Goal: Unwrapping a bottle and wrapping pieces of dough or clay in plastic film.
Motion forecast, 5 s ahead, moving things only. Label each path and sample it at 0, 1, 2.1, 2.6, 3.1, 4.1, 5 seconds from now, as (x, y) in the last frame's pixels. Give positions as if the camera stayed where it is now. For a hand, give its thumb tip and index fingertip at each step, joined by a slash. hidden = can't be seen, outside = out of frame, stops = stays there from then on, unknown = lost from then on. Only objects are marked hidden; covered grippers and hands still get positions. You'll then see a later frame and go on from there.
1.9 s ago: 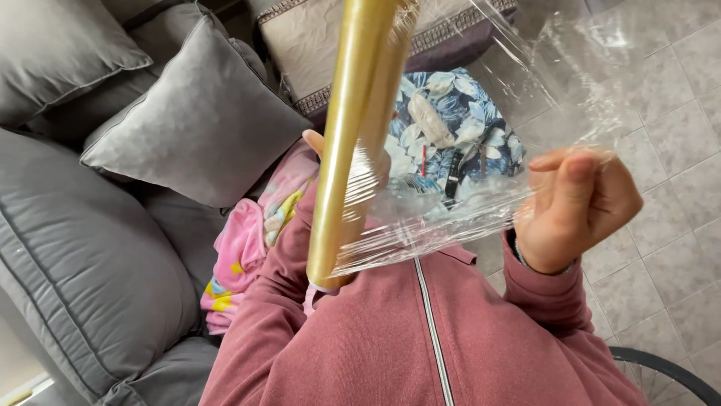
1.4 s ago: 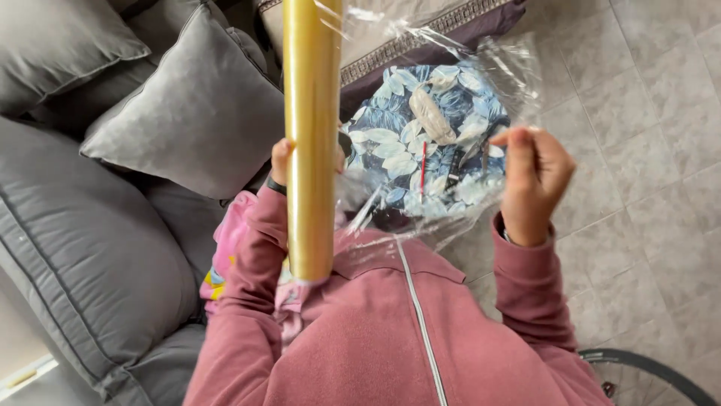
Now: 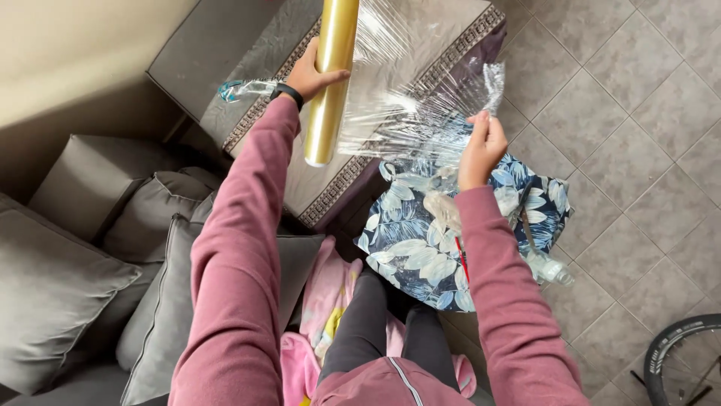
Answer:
yellow roll of plastic film: (332, 65) (342, 290) (354, 328) stops
clear glass bottle with white label: (545, 267) (545, 267) (545, 267) (545, 267) (495, 299) (413, 350) (414, 360)
sheet of clear plastic film: (422, 96) (409, 338) (397, 344) (405, 349) (400, 347) (382, 376) (373, 386)
left hand: (346, 79)/(332, 45) (361, 313)/(350, 283) (367, 334)/(364, 321) (538, 274)/(547, 250) unknown
right hand: (484, 116)/(466, 124) (465, 365)/(460, 350) (450, 360)/(449, 352) (451, 365)/(451, 355) (451, 370)/(453, 359) (352, 384)/(362, 376) (398, 362)/(412, 350)

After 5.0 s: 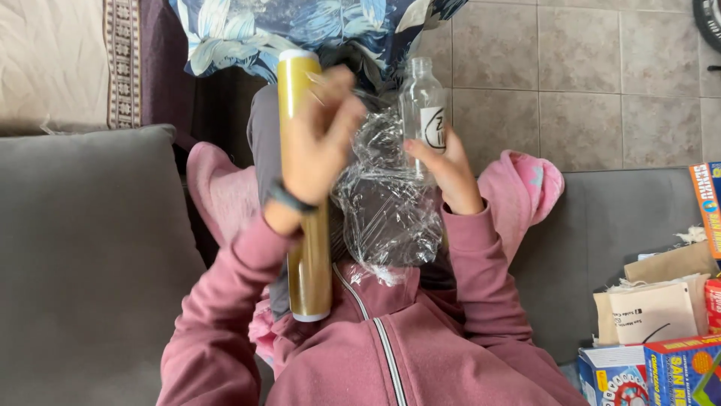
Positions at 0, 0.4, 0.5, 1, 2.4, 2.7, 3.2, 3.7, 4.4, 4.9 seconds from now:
yellow roll of plastic film: (304, 186) (304, 186) (304, 186) (304, 186) (307, 192) (310, 197) (307, 200) (322, 196) stops
clear glass bottle with white label: (424, 118) (371, 121) (366, 122) (366, 128) (298, 143) (271, 157) (246, 163) (249, 142) (264, 132) (265, 149)
sheet of clear plastic film: (385, 197) (375, 217) (372, 214) (372, 217) (304, 213) (288, 225) (263, 226) (259, 207) (272, 171) (271, 199)
left hand: (365, 108)/(347, 71) (404, 130)/(373, 114) (394, 133)/(371, 121) (368, 128)/(348, 108) (297, 153)/(306, 130) (268, 172)/(273, 143) (252, 182)/(255, 147) (248, 160)/(277, 130) (261, 157)/(290, 124) (275, 172)/(290, 141)
right hand: (404, 145)/(415, 122) (370, 163)/(390, 118) (375, 166)/(387, 124) (383, 149)/(383, 108) (327, 128)/(306, 103) (312, 138)/(297, 100) (276, 146)/(267, 97) outside outside (402, 69)/(395, 73)

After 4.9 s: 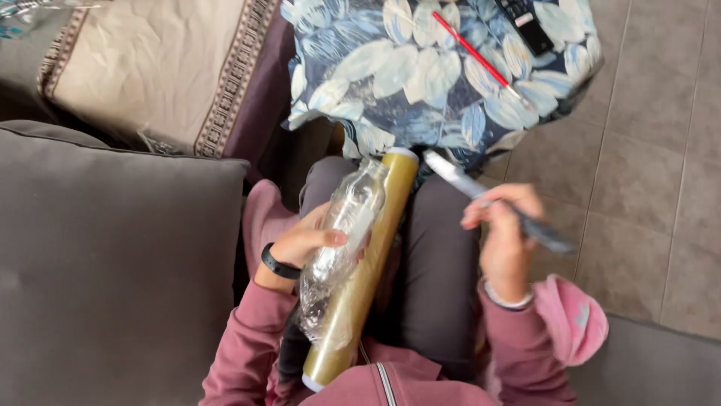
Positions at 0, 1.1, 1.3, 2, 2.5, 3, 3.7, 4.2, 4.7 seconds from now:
clear glass bottle with white label: (349, 223) (346, 241) (345, 252) (321, 265) (300, 283) (262, 314) outside outside outside
knife with dark grey handle: (498, 203) (486, 351) (467, 287) outside outside outside outside outside (586, 286)
sheet of clear plastic film: (336, 265) (344, 300) (344, 313) (329, 328) (316, 346) (303, 373) outside outside (55, 390)
left hand: (351, 247)/(364, 212) (367, 279)/(351, 229) (366, 291)/(353, 236) (345, 305)/(327, 247) (322, 329)/(308, 266) (294, 358)/(271, 290) outside/(91, 364) unknown
right hand: (500, 198)/(489, 196) (493, 341)/(456, 328) (468, 282)/(439, 268) (430, 368)/(401, 363) (433, 391)/(408, 393) outside outside outside (572, 243)/(588, 235)

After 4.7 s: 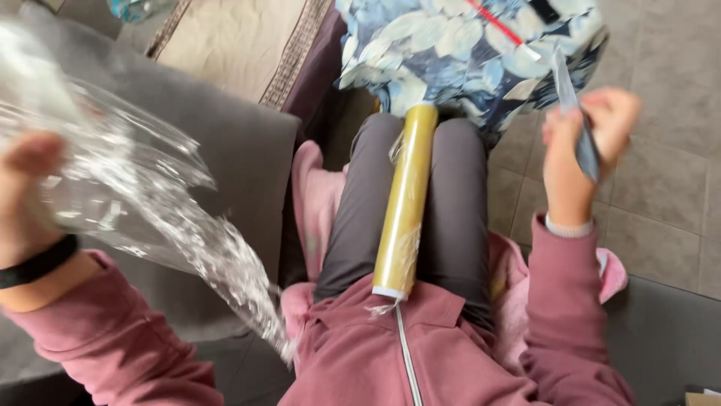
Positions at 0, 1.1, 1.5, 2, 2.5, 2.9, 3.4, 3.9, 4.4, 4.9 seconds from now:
clear glass bottle with white label: (39, 113) (369, 70) (371, 80) (334, 55) (414, 100) (399, 92) (452, 92) (421, 103) (424, 98) (411, 106)
knife with dark grey handle: (575, 118) (475, 28) stops
sheet of clear plastic film: (152, 203) (392, 104) (386, 97) (370, 86) (412, 115) (400, 107) (429, 105) (421, 109) (425, 105) (436, 93)
left hand: (70, 146)/(61, 115) (382, 85)/(369, 62) (379, 110)/(377, 67) (350, 79)/(330, 27) (445, 132)/(409, 86) (417, 114)/(396, 79) (353, 132)/(367, 100) (412, 128)/(402, 87) (404, 117)/(387, 70) (404, 123)/(411, 89)
right hand: (568, 116)/(580, 103) (414, 72)/(407, 99) (414, 75)/(409, 92) (500, 62)/(474, 48) (432, 103)/(400, 104) (446, 110)/(414, 94) (483, 103)/(443, 77) (443, 118)/(440, 69) (438, 120)/(453, 64) (451, 102)/(470, 61)

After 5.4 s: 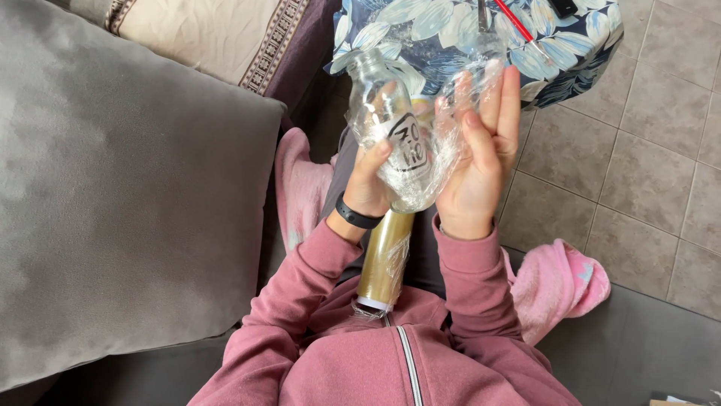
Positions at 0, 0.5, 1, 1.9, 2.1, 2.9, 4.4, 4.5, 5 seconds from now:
clear glass bottle with white label: (392, 130) (357, 113) (340, 86) (319, 52) (345, 35) (372, 44) (398, 55) (410, 54) (415, 61)
sheet of clear plastic film: (451, 124) (469, 145) (425, 120) (423, 126) (407, 122) (421, 105) (411, 115) (422, 114) (432, 113)
left hand: (387, 143)/(392, 91) (366, 125)/(351, 90) (353, 106)/(328, 56) (338, 62)/(287, 17) (378, 51)/outside (369, 43)/(376, 9) (391, 67)/outside (403, 88)/outside (449, 134)/(357, 8)
right hand: (470, 122)/(512, 71) (528, 117)/(593, 69) (452, 155)/(493, 93) (474, 167)/(476, 136) (467, 158)/(480, 105) (464, 89)/(464, 90) (454, 74)/(440, 42) (453, 80)/(449, 44) (444, 94)/(452, 55)

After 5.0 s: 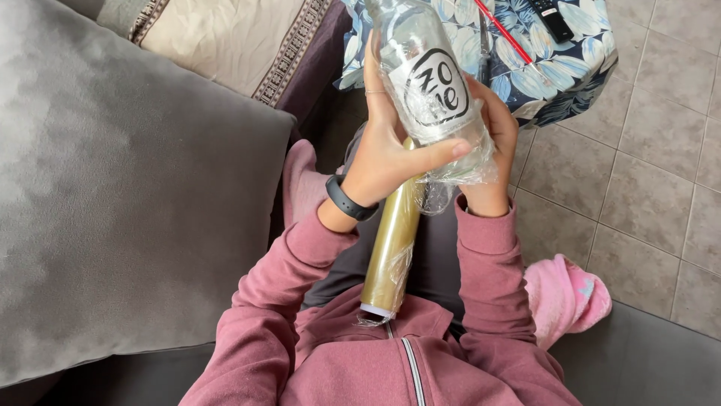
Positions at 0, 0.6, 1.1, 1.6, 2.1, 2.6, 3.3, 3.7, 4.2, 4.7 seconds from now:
clear glass bottle with white label: (428, 85) (375, 93) (369, 108) (350, 132) (378, 113) (363, 130) (355, 132) (393, 145) (421, 110) (391, 137)
sheet of clear plastic film: (443, 133) (394, 139) (398, 157) (394, 177) (393, 147) (387, 169) (388, 151) (422, 160) (429, 132) (413, 155)
left hand: (459, 153)/(376, 37) (401, 106)/(368, 59) (349, 92)/(374, 57) (305, 153)/(356, 98) (341, 128)/(353, 54) (337, 130)/(367, 96) (352, 155)/(364, 89) (400, 178)/(406, 109) (458, 129)/(417, 85) (448, 166)/(395, 115)
right hand: (454, 115)/(462, 80) (417, 120)/(419, 96) (416, 152)/(447, 151) (418, 126)/(427, 132) (427, 122)/(434, 124) (423, 131)/(421, 128) (469, 153)/(444, 109) (473, 142)/(447, 142) (480, 131)/(442, 125) (487, 134)/(474, 68)

